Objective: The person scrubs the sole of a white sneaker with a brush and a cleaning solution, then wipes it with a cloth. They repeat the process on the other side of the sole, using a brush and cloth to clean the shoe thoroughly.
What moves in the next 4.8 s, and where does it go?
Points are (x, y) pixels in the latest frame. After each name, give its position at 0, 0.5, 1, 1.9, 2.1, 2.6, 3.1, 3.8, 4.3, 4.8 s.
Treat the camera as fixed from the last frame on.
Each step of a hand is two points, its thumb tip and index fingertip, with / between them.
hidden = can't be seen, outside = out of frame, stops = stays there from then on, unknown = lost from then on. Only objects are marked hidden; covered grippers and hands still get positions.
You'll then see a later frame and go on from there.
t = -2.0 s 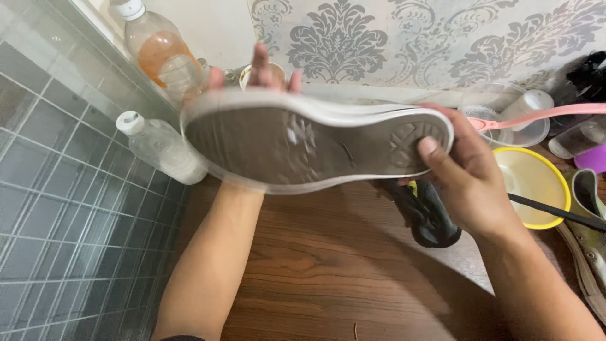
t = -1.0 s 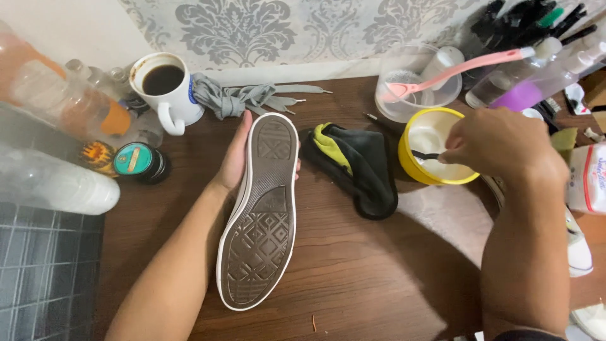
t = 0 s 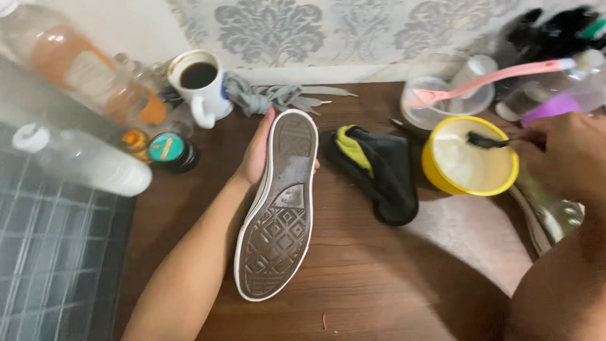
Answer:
white sneaker with brown sole: (281, 204) (255, 234) (260, 231) (269, 233) (266, 234) (273, 234) (270, 234) (265, 231) stops
black toothbrush: (511, 142) (346, 149) (279, 138) (295, 130) (286, 147) (287, 146) (307, 131) (297, 159) (307, 147) (285, 177)
left hand: (270, 108)/(317, 141) (242, 136)/(289, 171) (247, 143)/(280, 157) (263, 138)/(297, 157) (260, 133)/(294, 156) (253, 144)/(279, 155) (256, 141)/(294, 147) (244, 136)/(276, 137) stops
right hand: (515, 144)/(523, 152) (365, 154)/(354, 145) (293, 127)/(307, 144) (293, 118)/(312, 134) (278, 148)/(299, 159) (281, 139)/(296, 152) (306, 121)/(322, 136) (293, 166)/(312, 174) (305, 137)/(323, 151) (278, 175)/(299, 187)

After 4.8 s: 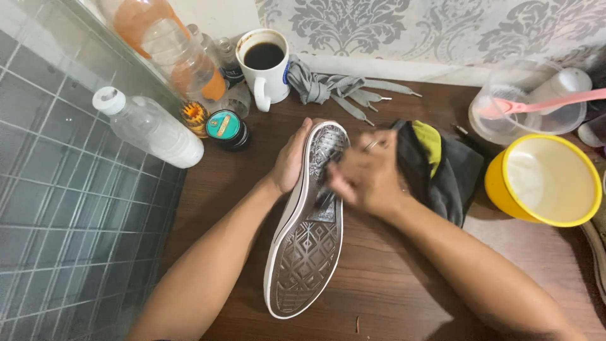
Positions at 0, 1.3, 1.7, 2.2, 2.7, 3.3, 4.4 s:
black toothbrush: (348, 171) (346, 170) (355, 158) (334, 199) (351, 163) (347, 177) (378, 127)
left hand: (306, 120)/(333, 126) (303, 120)/(331, 125) (306, 119)/(339, 128) (299, 118)/(327, 122) (295, 127)/(319, 131) (317, 121)/(347, 131) (328, 128)/(354, 139)
right hand: (333, 167)/(351, 183) (323, 170)/(346, 184) (335, 152)/(353, 166) (300, 217)/(322, 227) (339, 149)/(356, 165) (331, 176)/(352, 193) (368, 112)/(385, 137)

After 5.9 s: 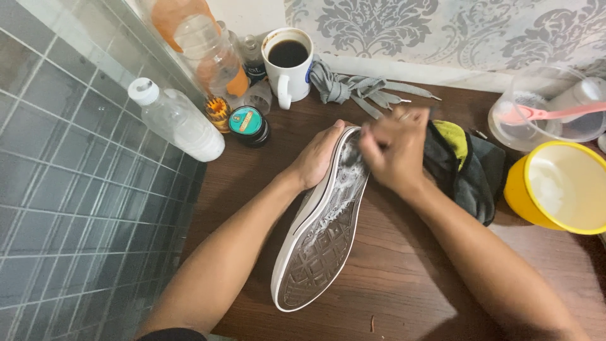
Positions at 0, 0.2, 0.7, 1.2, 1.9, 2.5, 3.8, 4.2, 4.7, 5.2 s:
white sneaker with brown sole: (325, 218) (328, 219) (328, 219) (328, 220) (329, 221) (329, 223) (325, 217) (347, 216) (347, 214) (326, 215)
black toothbrush: (379, 139) (396, 128) (397, 125) (394, 123) (397, 120) (397, 131) (402, 137) (380, 147) (379, 153) (394, 141)
left hand: (330, 126)/(351, 139) (345, 124)/(371, 139) (345, 124)/(370, 140) (346, 126)/(372, 142) (350, 126)/(373, 146) (348, 125)/(369, 146) (335, 119)/(362, 128) (326, 122)/(350, 123) (319, 121)/(348, 123) (336, 117)/(363, 123)
right hand: (364, 130)/(376, 149) (385, 114)/(394, 134) (388, 111)/(396, 134) (386, 109)/(395, 131) (379, 108)/(396, 128) (381, 121)/(393, 137) (389, 125)/(403, 146) (361, 135)/(369, 156) (366, 140)/(371, 155) (385, 124)/(396, 146)

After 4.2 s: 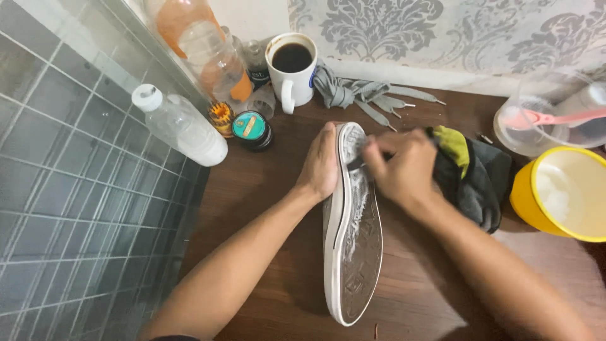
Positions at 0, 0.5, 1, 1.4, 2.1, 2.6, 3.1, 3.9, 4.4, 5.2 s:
white sneaker with brown sole: (351, 223) (351, 220) (329, 221) (322, 219) (321, 218) (322, 218) (327, 218) stops
black toothbrush: (384, 152) (383, 159) (398, 147) (380, 177) (401, 156) (371, 189) (407, 128) (399, 133) (366, 169) (384, 150)
left hand: (330, 128)/(354, 128) (323, 127)/(352, 128) (340, 122)/(367, 129) (341, 118)/(368, 134) (344, 123)/(367, 137) (346, 122)/(372, 136) (344, 122)/(372, 133) (354, 125)/(376, 145) (350, 130)/(375, 141) (340, 123)/(370, 134)
right hand: (365, 141)/(373, 162) (370, 146)/(375, 161) (390, 130)/(400, 151) (368, 176)/(387, 184) (388, 140)/(406, 162) (356, 176)/(377, 196) (398, 113)/(409, 137) (384, 119)/(395, 139) (352, 162)/(371, 182) (374, 136)/(388, 157)

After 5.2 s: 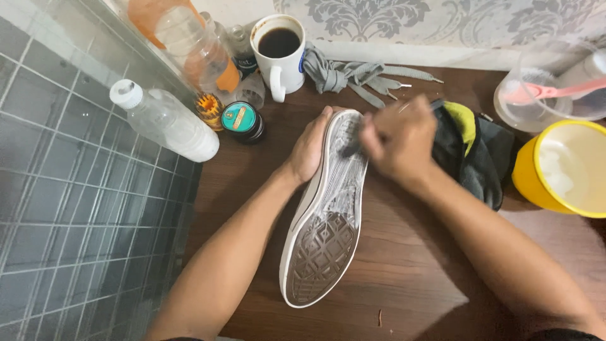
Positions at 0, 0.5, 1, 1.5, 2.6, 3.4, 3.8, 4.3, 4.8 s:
black toothbrush: (379, 134) (378, 152) (374, 156) (394, 132) (403, 115) (384, 125) (367, 148) (387, 117) (365, 170)
left hand: (331, 109)/(363, 118) (331, 106)/(364, 113) (327, 109)/(363, 119) (327, 103)/(354, 112) (329, 107)/(362, 122) (327, 113)/(353, 128) (339, 113)/(371, 125) (338, 113)/(367, 124) (332, 110)/(362, 117)
right hand: (368, 121)/(384, 142) (358, 146)/(375, 165) (351, 161)/(372, 176) (381, 118)/(400, 139) (388, 99)/(403, 123) (369, 111)/(385, 135) (348, 135)/(368, 156) (376, 101)/(391, 128) (338, 172)/(362, 187)

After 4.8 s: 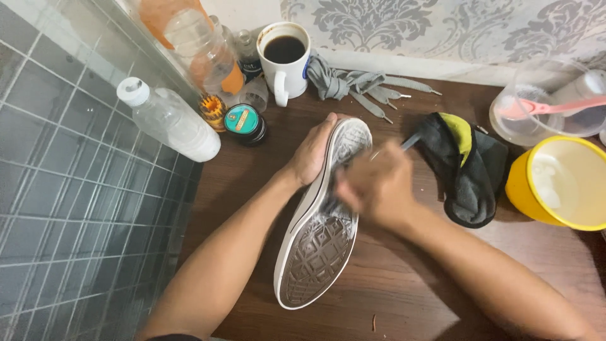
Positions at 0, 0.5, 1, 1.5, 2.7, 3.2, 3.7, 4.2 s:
black toothbrush: (365, 176) (392, 119) (383, 150) (401, 132) (391, 125) (386, 132) (393, 120) (376, 143)
left hand: (334, 116)/(363, 125) (342, 122)/(371, 133) (334, 115)/(363, 124) (337, 122)/(368, 132) (341, 123)/(367, 135) (350, 123)/(366, 148) (353, 128)/(368, 155) (349, 125)/(368, 150)
right hand: (338, 177)/(360, 193) (378, 105)/(391, 129) (365, 139)/(385, 156) (389, 114)/(401, 139) (373, 114)/(391, 133) (363, 124)/(381, 141) (372, 106)/(395, 127) (353, 134)/(375, 155)

